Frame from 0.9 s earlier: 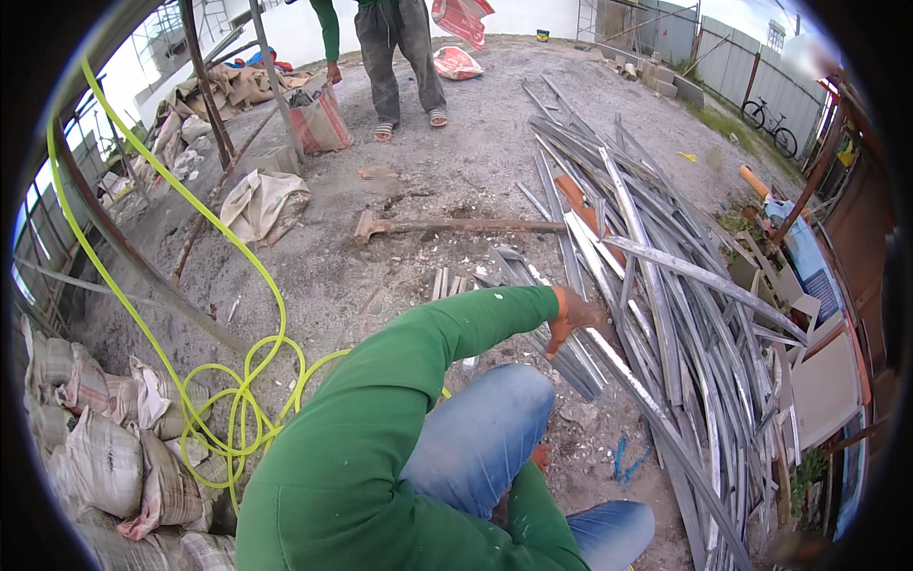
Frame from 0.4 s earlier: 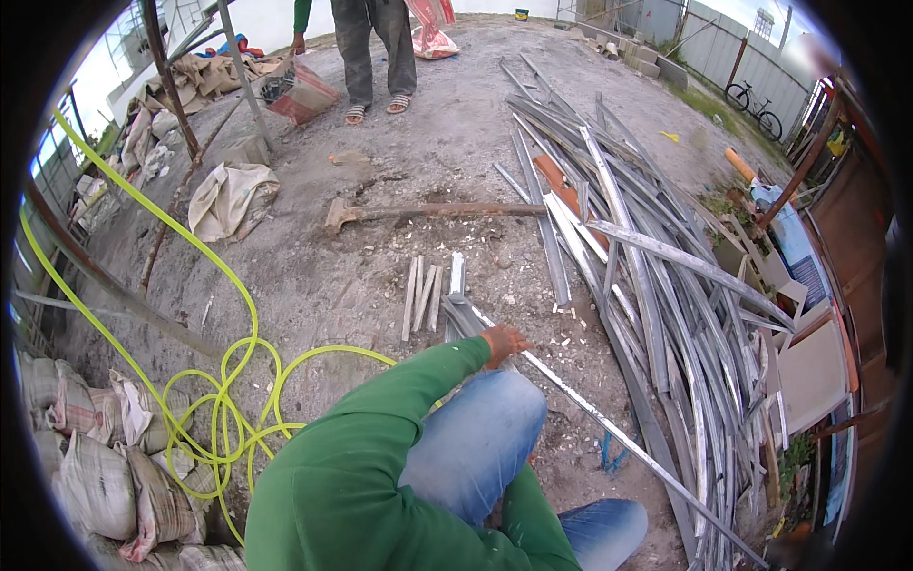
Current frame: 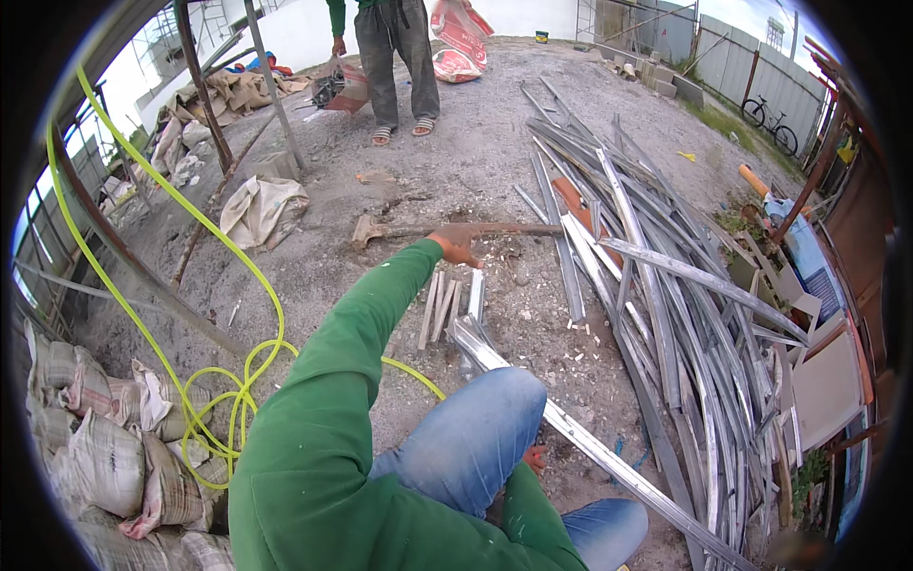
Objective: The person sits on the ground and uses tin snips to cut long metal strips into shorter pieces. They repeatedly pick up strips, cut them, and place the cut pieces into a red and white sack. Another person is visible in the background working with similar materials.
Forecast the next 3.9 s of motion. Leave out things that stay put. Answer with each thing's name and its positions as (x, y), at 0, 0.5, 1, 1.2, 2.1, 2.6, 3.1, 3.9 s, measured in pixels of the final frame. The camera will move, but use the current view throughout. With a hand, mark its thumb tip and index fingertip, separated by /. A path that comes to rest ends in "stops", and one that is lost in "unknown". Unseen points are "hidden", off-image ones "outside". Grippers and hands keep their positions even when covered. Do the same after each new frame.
red and white sack of metal pieces: (340, 89) (340, 89) (340, 89) (340, 89) (340, 89) (415, 141) (446, 178) (436, 227)
left hand: (477, 269)/(475, 234) (344, 183)/(325, 168) (314, 157)/(291, 168) (304, 145)/(282, 157) (346, 61)/(324, 70) (365, 55)/(369, 62) (360, 67)/(366, 64) (380, 141)/(382, 143)
right hand: (527, 439)/(542, 449) (518, 443)/(533, 447) (529, 440)/(543, 448) (533, 440)/(545, 448) (530, 444)/(539, 449) (499, 446)/(529, 442) (493, 446)/(522, 442) (499, 443)/(534, 442)

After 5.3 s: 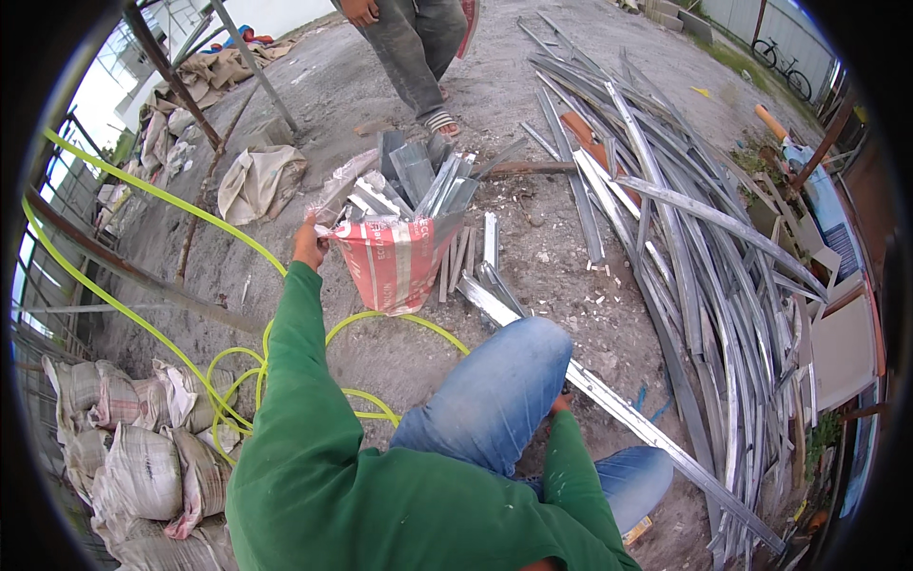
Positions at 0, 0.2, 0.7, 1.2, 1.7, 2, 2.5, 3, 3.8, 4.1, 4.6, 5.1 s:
red and white sack of metal pieces: (392, 240) (395, 236) (401, 237) (391, 238) (398, 236) (409, 220) (367, 246) (334, 276) (329, 277) (332, 274) (337, 271) (338, 269)
left hand: (310, 213)/(318, 220) (317, 209)/(324, 219) (317, 218)/(325, 231) (314, 223)/(318, 238) (323, 217)/(325, 235) (339, 210)/(337, 230) (286, 282)/(293, 293) (276, 339)/(286, 341) (260, 330)/(261, 325) (261, 328)/(267, 327) (268, 325)/(276, 324) (272, 320)/(280, 328)

